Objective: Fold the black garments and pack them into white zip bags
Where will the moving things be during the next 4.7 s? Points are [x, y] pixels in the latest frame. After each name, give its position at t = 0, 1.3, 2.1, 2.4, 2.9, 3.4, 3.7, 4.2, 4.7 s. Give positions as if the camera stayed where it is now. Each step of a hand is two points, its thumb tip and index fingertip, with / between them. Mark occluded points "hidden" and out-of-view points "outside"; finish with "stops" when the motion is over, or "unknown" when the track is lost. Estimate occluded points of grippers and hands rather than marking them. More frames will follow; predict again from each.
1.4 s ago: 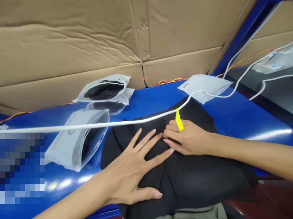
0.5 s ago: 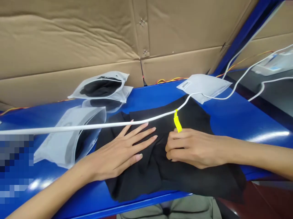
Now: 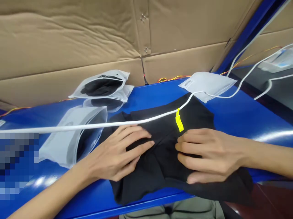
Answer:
black garment with white logo: [169, 152] [167, 160] [162, 146] [164, 145] [174, 147] [175, 155] [156, 165] [145, 160] [143, 150]
left hand: [136, 156]/[154, 149] [127, 169]/[128, 166] [129, 130]/[130, 125] [134, 140]/[141, 126] [145, 175]/[162, 148] [149, 178]/[166, 148] [118, 162]/[148, 125] [140, 133]/[132, 105] [132, 128]/[125, 102]

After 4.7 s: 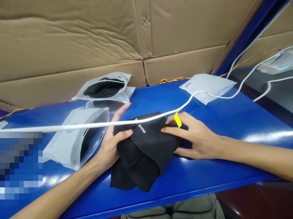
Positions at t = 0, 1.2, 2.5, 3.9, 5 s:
black garment with white logo: [146, 151] [156, 144] [164, 137] [160, 143] [163, 141]
left hand: [135, 130]/[127, 104] [133, 140]/[144, 117] [156, 168]/[169, 143] [154, 155]/[159, 133] [149, 157]/[164, 142]
right hand: [171, 148]/[161, 132] [181, 127]/[167, 132] [174, 129]/[175, 116] [170, 159]/[167, 148] [181, 103]/[180, 88]

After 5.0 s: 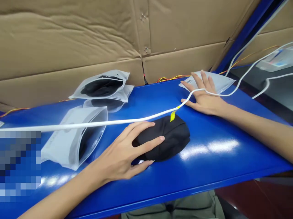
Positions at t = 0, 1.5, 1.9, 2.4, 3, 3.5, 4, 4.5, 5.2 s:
black garment with white logo: [163, 139] [179, 171] [167, 152] [166, 145] [167, 157] [166, 159] [166, 168] [166, 167] [162, 155]
small white zip bag: [208, 83] [155, 114] [158, 109] [156, 105] [145, 113] [145, 113] [155, 111] [156, 112] [149, 109]
left hand: [148, 156]/[164, 140] [161, 195]/[177, 173] [156, 164]/[164, 144] [142, 146]/[148, 124] [134, 129]/[133, 130] [134, 130]/[138, 126] [143, 141]/[150, 135] [143, 139]/[149, 134] [142, 140]/[153, 136]
right hand: [180, 101]/[179, 86] [173, 127]/[158, 114] [187, 174]/[163, 141] [180, 145]/[170, 143] [181, 157]/[168, 155] [179, 155]/[168, 154] [176, 160]/[168, 160] [172, 163]/[166, 163] [175, 137]/[156, 135]

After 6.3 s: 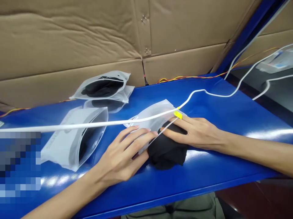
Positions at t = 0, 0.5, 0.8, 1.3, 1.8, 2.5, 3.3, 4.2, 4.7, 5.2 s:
black garment with white logo: [166, 145] [162, 138] [162, 139] [158, 132] [160, 126] [175, 110] [182, 85] [185, 88] stops
small white zip bag: [153, 122] [154, 126] [154, 124] [155, 123] [157, 120] [173, 108] [181, 83] [184, 84] stops
left hand: [145, 146]/[156, 138] [152, 155]/[164, 152] [149, 149]/[161, 133] [147, 147]/[162, 136] [143, 142]/[155, 140] [147, 145]/[155, 126] [147, 147]/[154, 130] [147, 147]/[155, 130] [145, 144]/[150, 127] [111, 121]/[106, 98]
right hand: [178, 128]/[160, 129] [180, 128]/[161, 123] [176, 133]/[160, 132] [171, 138]/[161, 135] [172, 144]/[166, 145] [182, 117]/[171, 113] [190, 94]/[179, 85] [175, 127]/[163, 125] stops

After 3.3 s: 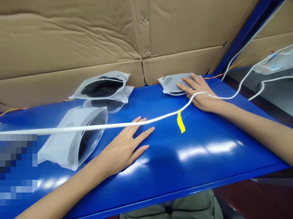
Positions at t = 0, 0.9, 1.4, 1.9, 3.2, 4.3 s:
large white zip bag with printed logo: [72, 136] [72, 136] [72, 136] [72, 137] [134, 138] [161, 145]
black garment with orange logo: [84, 141] [84, 141] [84, 141] hidden [141, 141] [166, 149]
left hand: [147, 146]/[154, 129] [147, 146]/[154, 130] [145, 143]/[150, 127] [111, 120]/[106, 97] [140, 144]/[140, 117] [146, 152]/[159, 127]
right hand: [189, 95]/[178, 86] [174, 127]/[163, 124] [174, 127]/[163, 124] [174, 127]/[164, 125] [176, 132]/[167, 132] [175, 139]/[167, 138]

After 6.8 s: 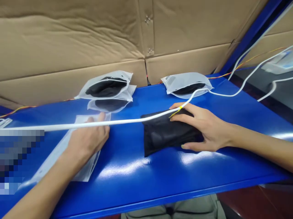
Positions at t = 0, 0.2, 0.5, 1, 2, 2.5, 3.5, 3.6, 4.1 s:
black garment with orange logo: [170, 132] [171, 130] [168, 130] [166, 135] [167, 134] [167, 132] [166, 119] [166, 119] [163, 123]
left hand: [109, 125]/[110, 134] [109, 119]/[106, 121] [136, 134]/[130, 134] [142, 155]/[141, 155] [155, 176]/[162, 154] [151, 171]/[157, 152] [122, 122]/[124, 110] [126, 121]/[124, 112] [123, 118]/[121, 115]
right hand: [180, 147]/[170, 122] [180, 141]/[170, 121] [178, 122]/[173, 115] [181, 115]/[175, 106] [175, 159]/[155, 136] [179, 117]/[182, 111] [188, 104]/[194, 84] [189, 102]/[194, 85] [189, 104]/[188, 99]

